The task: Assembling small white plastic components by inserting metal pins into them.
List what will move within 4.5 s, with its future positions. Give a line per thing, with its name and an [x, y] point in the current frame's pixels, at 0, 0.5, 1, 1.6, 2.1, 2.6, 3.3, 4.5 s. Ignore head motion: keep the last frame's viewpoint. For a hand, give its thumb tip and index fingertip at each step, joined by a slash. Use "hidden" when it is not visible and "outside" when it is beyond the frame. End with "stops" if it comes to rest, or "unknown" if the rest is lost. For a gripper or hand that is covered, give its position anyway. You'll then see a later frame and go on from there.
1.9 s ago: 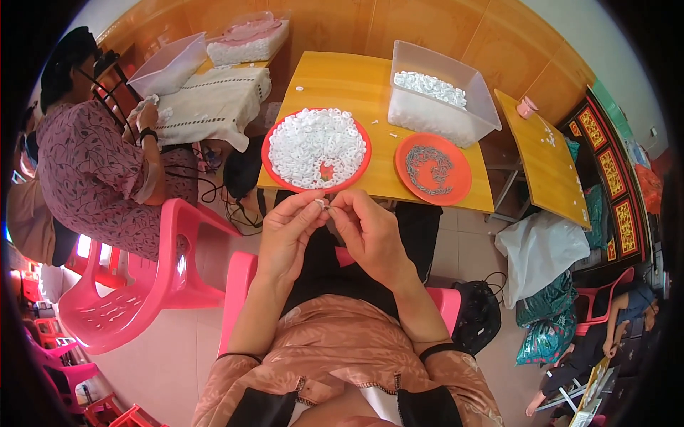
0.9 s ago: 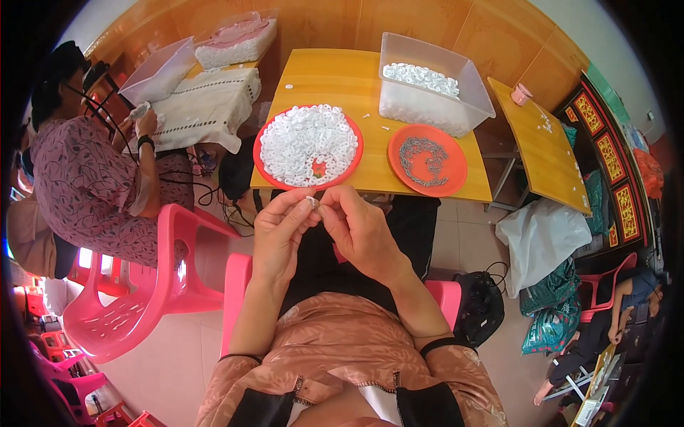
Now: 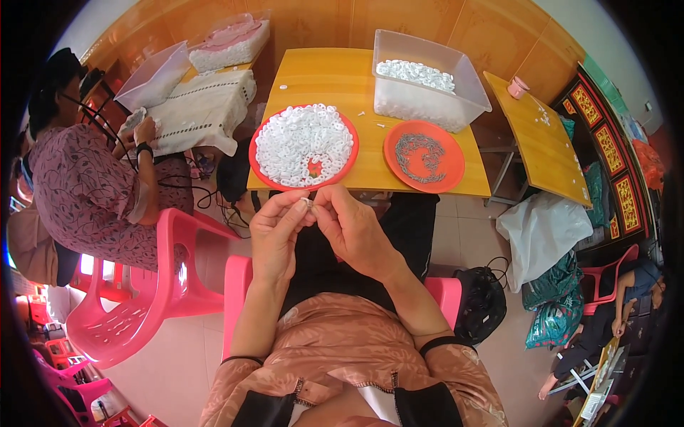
small white plastic insert: [306, 203] [306, 202] [309, 201] [316, 202] [246, 181] [261, 183] [312, 204] [318, 206]
left hand: [302, 203]/[305, 191] [302, 204]/[305, 192] [306, 204]/[307, 192] [316, 203]/[318, 195] [242, 183]/[244, 176] [257, 185]/[258, 178] [304, 202]/[306, 195] [312, 204]/[315, 200]
right hand: [321, 211]/[327, 205] [321, 210]/[325, 204] [327, 206]/[327, 199] [330, 202]/[332, 200] [304, 151]/[306, 144] [299, 154]/[303, 150] [337, 193]/[327, 180] [337, 195]/[332, 186]

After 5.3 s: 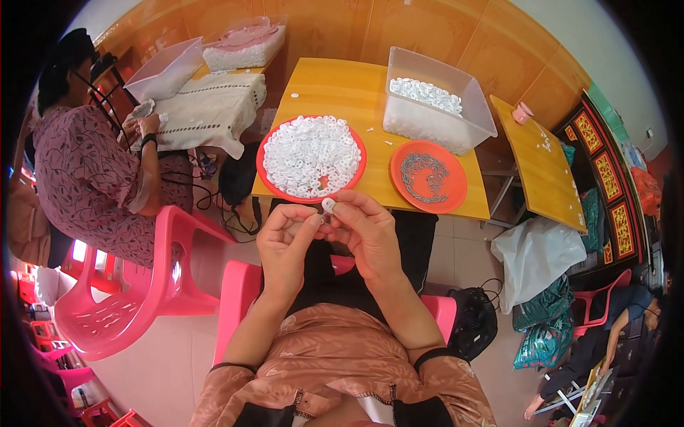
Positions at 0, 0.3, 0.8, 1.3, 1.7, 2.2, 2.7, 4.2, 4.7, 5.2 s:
small white plastic insert: [324, 218] [323, 217] [322, 216] [317, 214] [307, 224] [305, 227] [309, 226] [312, 226] [316, 231] [312, 217]
round white plastic shell: [329, 205] [326, 206] [325, 204] [319, 207] [312, 217] [308, 222] [311, 222] [312, 220] [314, 225] [311, 213]
left hand: [317, 218]/[315, 212] [316, 217]/[314, 211] [315, 215]/[313, 209] [313, 215]/[309, 207] [315, 225]/[321, 202] [313, 233]/[324, 214] [315, 231]/[327, 216] [301, 217]/[326, 203] [299, 222]/[325, 215] [295, 205]/[326, 198]
right hand: [346, 207]/[341, 194] [342, 209]/[338, 195] [340, 208]/[335, 197] [331, 214]/[332, 199] [329, 221]/[347, 213] [323, 229]/[350, 226] [326, 227]/[355, 224] [313, 234]/[323, 220] [312, 237]/[326, 230] [313, 225]/[320, 217]

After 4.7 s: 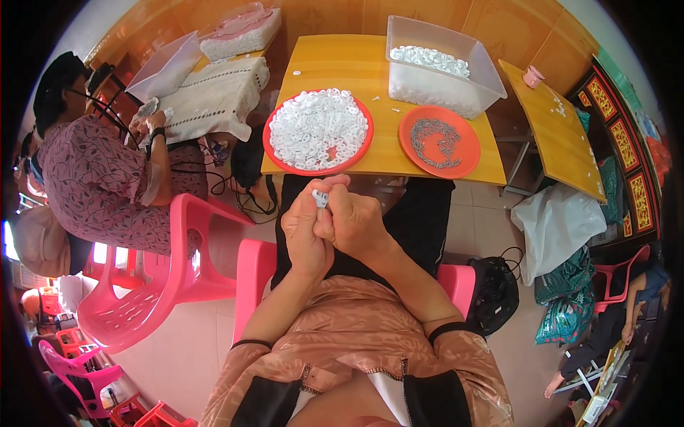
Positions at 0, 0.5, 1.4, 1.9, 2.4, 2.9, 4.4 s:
small white plastic insert: [322, 202] [318, 189] [323, 183] [319, 184] [323, 180] hidden hidden
round white plastic shell: [320, 196] [317, 184] [319, 179] [315, 181] [321, 177] hidden hidden
left hand: [303, 194]/[330, 185] [300, 178]/[331, 169] [315, 178]/[336, 162] [308, 180]/[335, 165] [318, 177]/[336, 161] [273, 164]/[288, 155] unknown
right hand: [319, 208]/[333, 201] [320, 197]/[327, 188] [337, 179]/[331, 188] [335, 182]/[327, 181] [336, 179]/[336, 193] [399, 76]/[396, 89] [331, 138]/[334, 136]

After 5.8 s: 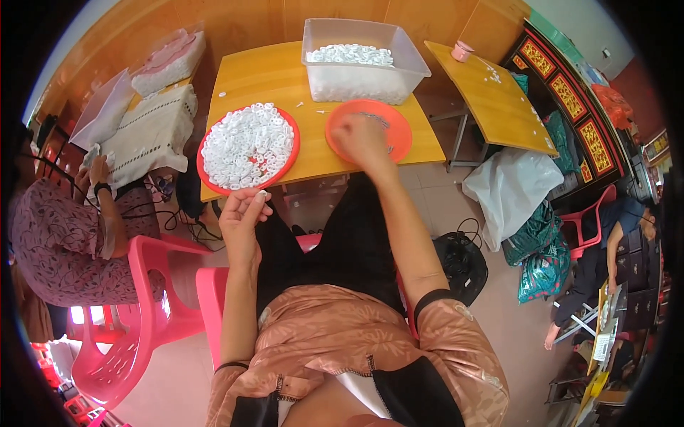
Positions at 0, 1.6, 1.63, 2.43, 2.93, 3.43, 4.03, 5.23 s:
right hand: [339, 133]/[344, 133] [361, 136]/[362, 134] [360, 137]/[361, 135] [289, 173]/[290, 167] [278, 190]/[269, 172] [276, 189]/[270, 174] [275, 188]/[271, 176] [276, 183]/[278, 181]

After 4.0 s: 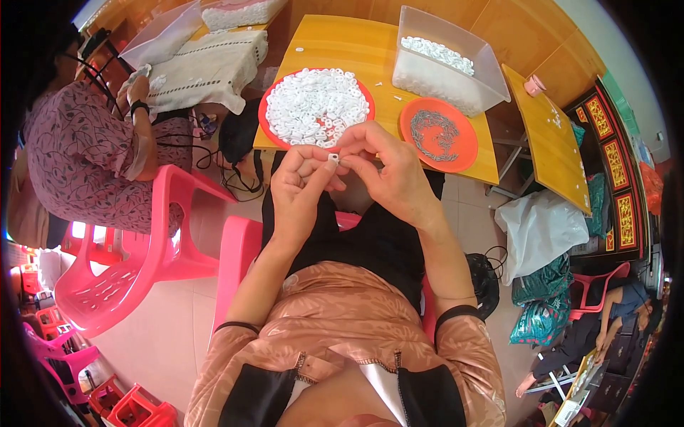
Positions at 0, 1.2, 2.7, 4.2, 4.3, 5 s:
small white plastic insert: [333, 159] [331, 154] [305, 143] [334, 164] [335, 164] [349, 169]
left hand: [332, 162]/[330, 156] [331, 157]/[328, 159] [302, 143]/[312, 143] [330, 160]/[329, 160] [330, 161]/[330, 161] [346, 172]/[342, 170]
right hand: [353, 158]/[354, 144] [352, 152]/[353, 152] [338, 107]/[334, 104] [353, 162]/[343, 160] [353, 163]/[344, 160] [365, 168]/[359, 170]

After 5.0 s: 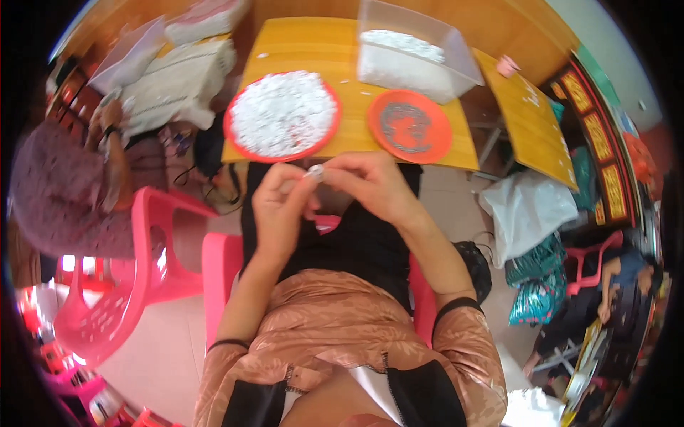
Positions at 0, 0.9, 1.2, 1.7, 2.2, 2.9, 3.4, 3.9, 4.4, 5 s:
small white plastic insert: [312, 177] [268, 175] [303, 191] [297, 193] [300, 198] [303, 186] [298, 180] [299, 178] hidden hidden
round white plastic shell: [316, 172] [271, 173] [300, 185] [294, 188] [297, 193] [300, 182] [297, 177] [298, 174] hidden hidden
left hand: [310, 181]/[306, 180] [261, 170]/[270, 152] [299, 185]/[306, 168] [286, 190]/[304, 165] [284, 193]/[308, 175] [293, 182]/[306, 163] [301, 183]/[307, 163] [308, 179]/[309, 157] [293, 168]/[297, 155] [298, 173]/[303, 165]
right hand: [328, 174]/[323, 177] [291, 183]/[292, 198] [317, 191]/[315, 199] [300, 199]/[313, 190] [299, 204]/[311, 194] [306, 194]/[312, 187] [316, 178]/[308, 201] [314, 173]/[307, 195] [410, 72]/[410, 80] [406, 129]/[408, 127]

